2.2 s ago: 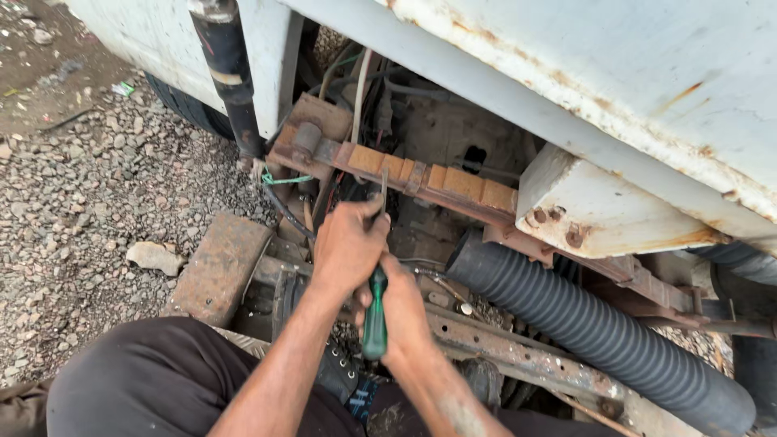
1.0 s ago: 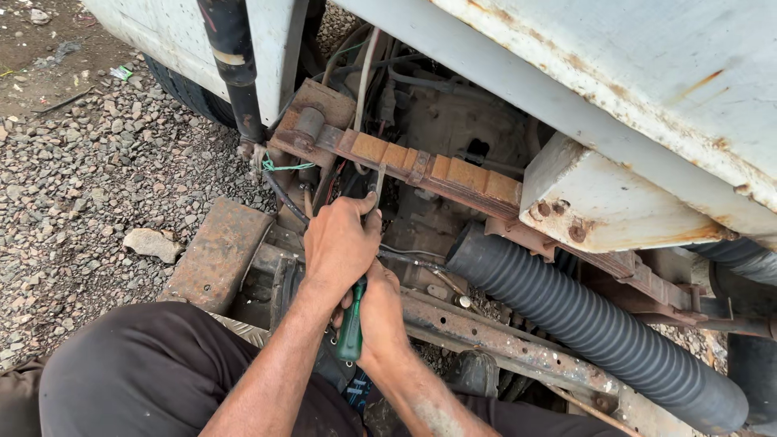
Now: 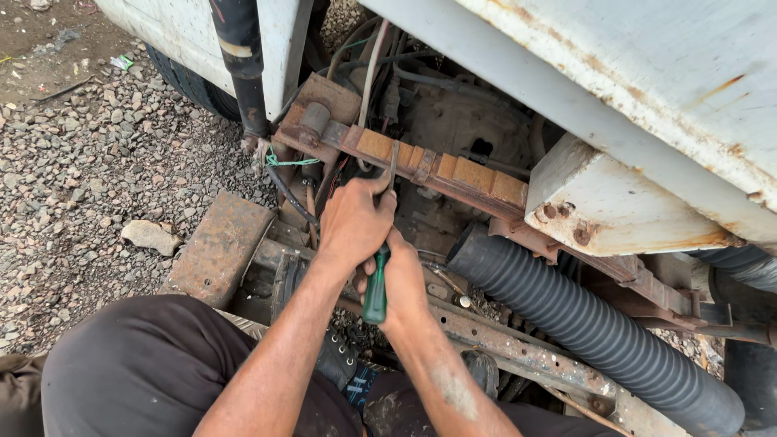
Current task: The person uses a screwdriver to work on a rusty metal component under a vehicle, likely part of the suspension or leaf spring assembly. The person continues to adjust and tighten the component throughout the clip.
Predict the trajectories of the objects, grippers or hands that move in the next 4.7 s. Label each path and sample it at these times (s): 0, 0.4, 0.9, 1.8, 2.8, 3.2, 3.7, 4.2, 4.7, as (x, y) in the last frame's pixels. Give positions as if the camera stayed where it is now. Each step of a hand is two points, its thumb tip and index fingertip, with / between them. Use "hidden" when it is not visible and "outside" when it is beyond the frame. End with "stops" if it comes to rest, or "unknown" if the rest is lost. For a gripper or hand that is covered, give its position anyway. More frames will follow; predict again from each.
green-handled screwdriver: (384, 240) (389, 237) (385, 253) (378, 253) (371, 262) (368, 241) (375, 215) (378, 254) (371, 262)
left hand: (390, 195)/(385, 177) (394, 199)/(388, 178) (396, 205)/(391, 184) (394, 214)/(393, 197) (387, 215)/(385, 197) (346, 176)/(354, 164) (331, 177)/(332, 161) (363, 197)/(361, 184) (370, 206)/(368, 188)
right hand: (393, 230)/(371, 249) (399, 226)/(379, 252) (397, 237)/(372, 252) (387, 243)/(365, 257) (376, 257)/(348, 261) (373, 247)/(356, 250) (369, 235)/(362, 243) (375, 260)/(364, 253) (378, 250)/(357, 267)

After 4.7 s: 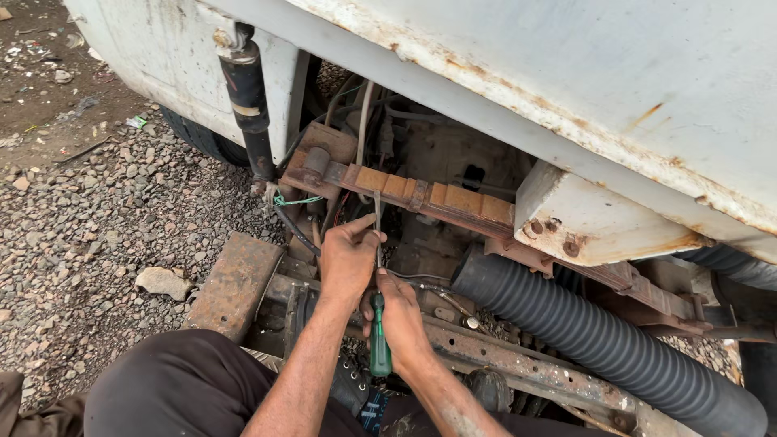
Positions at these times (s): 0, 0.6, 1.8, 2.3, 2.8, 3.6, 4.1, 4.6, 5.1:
green-handled screwdriver: (379, 284) (364, 275) (369, 278) (374, 273) (383, 261) (379, 267) (373, 269) (373, 254) (367, 274)
left hand: (373, 233)/(371, 217) (374, 225)/(378, 209) (375, 218)/(372, 208) (380, 215)/(376, 203) (382, 216)/(379, 198) (379, 215)/(372, 199) (374, 218)/(375, 213) (371, 206)/(373, 209) (365, 223)/(360, 214)
right hand: (384, 272)/(366, 290) (372, 258)/(353, 283) (373, 259)/(359, 278) (383, 254)/(366, 277) (385, 252)/(373, 276) (380, 252)/(368, 275) (379, 251)/(366, 271) (376, 245)/(367, 273) (376, 260)/(361, 285)

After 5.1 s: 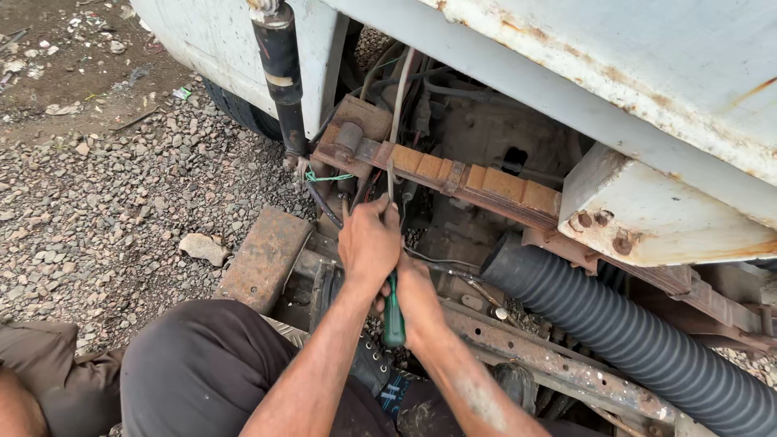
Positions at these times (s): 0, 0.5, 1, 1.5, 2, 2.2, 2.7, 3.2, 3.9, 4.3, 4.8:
green-handled screwdriver: (392, 257) (395, 262) (397, 267) (393, 265) (393, 265) (398, 256) (384, 266) (396, 242) (386, 250) (387, 246) (388, 241)
left hand: (392, 204)/(389, 195) (397, 212)/(393, 200) (403, 213)/(399, 202) (401, 212)/(396, 201) (405, 213)/(401, 202) (400, 205)/(396, 196) (406, 210)/(403, 206) (410, 195)/(412, 208) (407, 198)/(407, 206) (404, 208)/(401, 210) (394, 202)/(390, 213)
right hand: (402, 243)/(385, 267) (402, 257)/(386, 278) (401, 259)/(386, 280) (396, 263)/(380, 277) (400, 256)/(382, 275) (401, 248)/(387, 277) (396, 259)/(370, 277) (399, 244)/(371, 260) (377, 259)/(363, 263) (386, 252)/(368, 248) (391, 253)/(375, 238)

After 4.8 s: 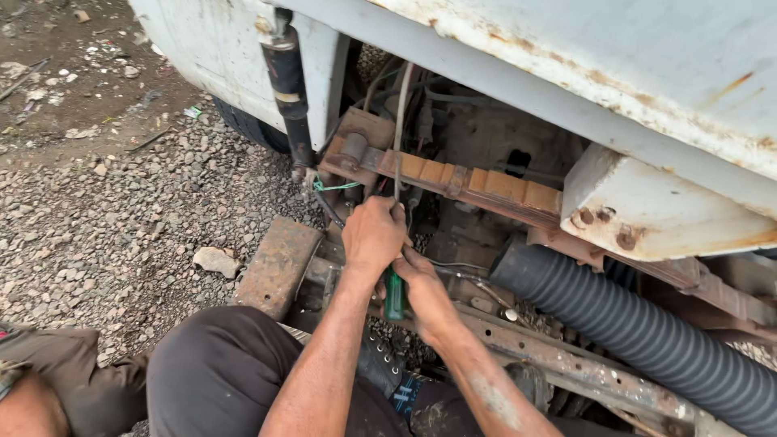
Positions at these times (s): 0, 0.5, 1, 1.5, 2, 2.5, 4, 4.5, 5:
green-handled screwdriver: (396, 243) (403, 243) (385, 255) (370, 250) (360, 238) (366, 243) (440, 288) (449, 291) (445, 277)
left hand: (400, 205)/(397, 216) (402, 203)/(406, 217) (390, 216)/(387, 227) (382, 211)/(381, 208) (372, 200)/(372, 205) (376, 209)/(375, 209) (448, 251)/(455, 257) (457, 251)/(458, 266) (454, 233)/(463, 249)
right hand: (399, 254)/(384, 241) (402, 248)/(387, 241) (397, 260)/(372, 272) (366, 277)/(355, 293) (372, 273)/(354, 286) (370, 273)/(353, 292) (450, 264)/(431, 276) (457, 265)/(437, 282) (454, 249)/(437, 264)

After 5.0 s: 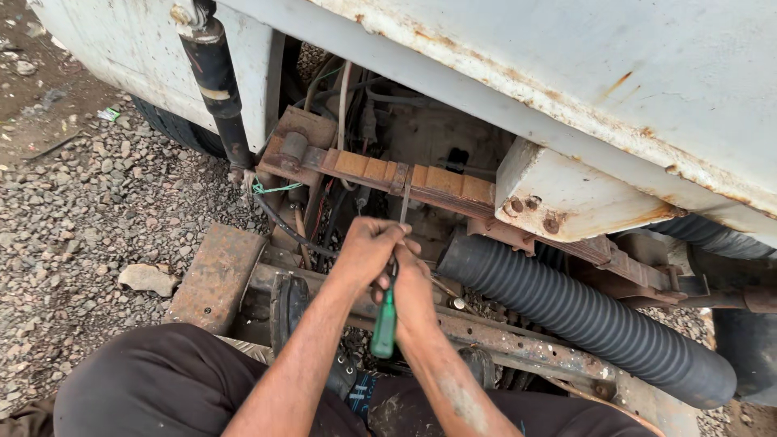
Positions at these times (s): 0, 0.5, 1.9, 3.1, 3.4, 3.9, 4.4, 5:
green-handled screwdriver: (395, 269) (392, 253) (394, 268) (394, 262) (400, 256) (412, 243) (419, 247) (413, 257)
left hand: (401, 226)/(409, 241) (395, 222)/(399, 204) (397, 228)/(393, 212) (396, 225)/(396, 212) (399, 221)/(398, 210) (405, 216)/(403, 202) (407, 221)/(413, 213) (410, 222)/(419, 222)
right hand: (401, 242)/(386, 258) (406, 229)/(382, 241) (405, 239)/(382, 253) (397, 234)/(383, 246) (403, 228)/(387, 232) (413, 216)/(400, 230) (418, 212)/(408, 236) (416, 227)/(403, 246)

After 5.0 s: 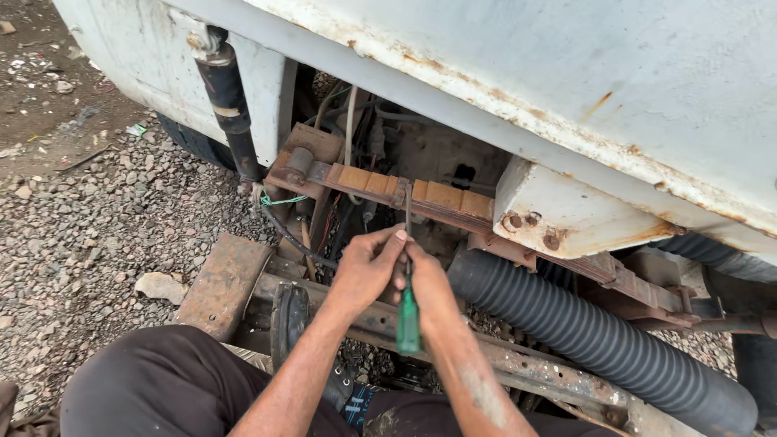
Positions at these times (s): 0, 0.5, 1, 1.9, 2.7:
green-handled screwdriver: (408, 269) (389, 282) (373, 260) (358, 252) (374, 249)
left hand: (404, 234)/(415, 235) (385, 237)/(389, 222) (378, 222)/(384, 215) (374, 216)/(376, 204) (387, 218)/(385, 201)
right hand: (412, 240)/(400, 259) (395, 253)/(380, 277) (385, 234)/(364, 240) (376, 223)/(351, 224) (382, 225)/(364, 226)

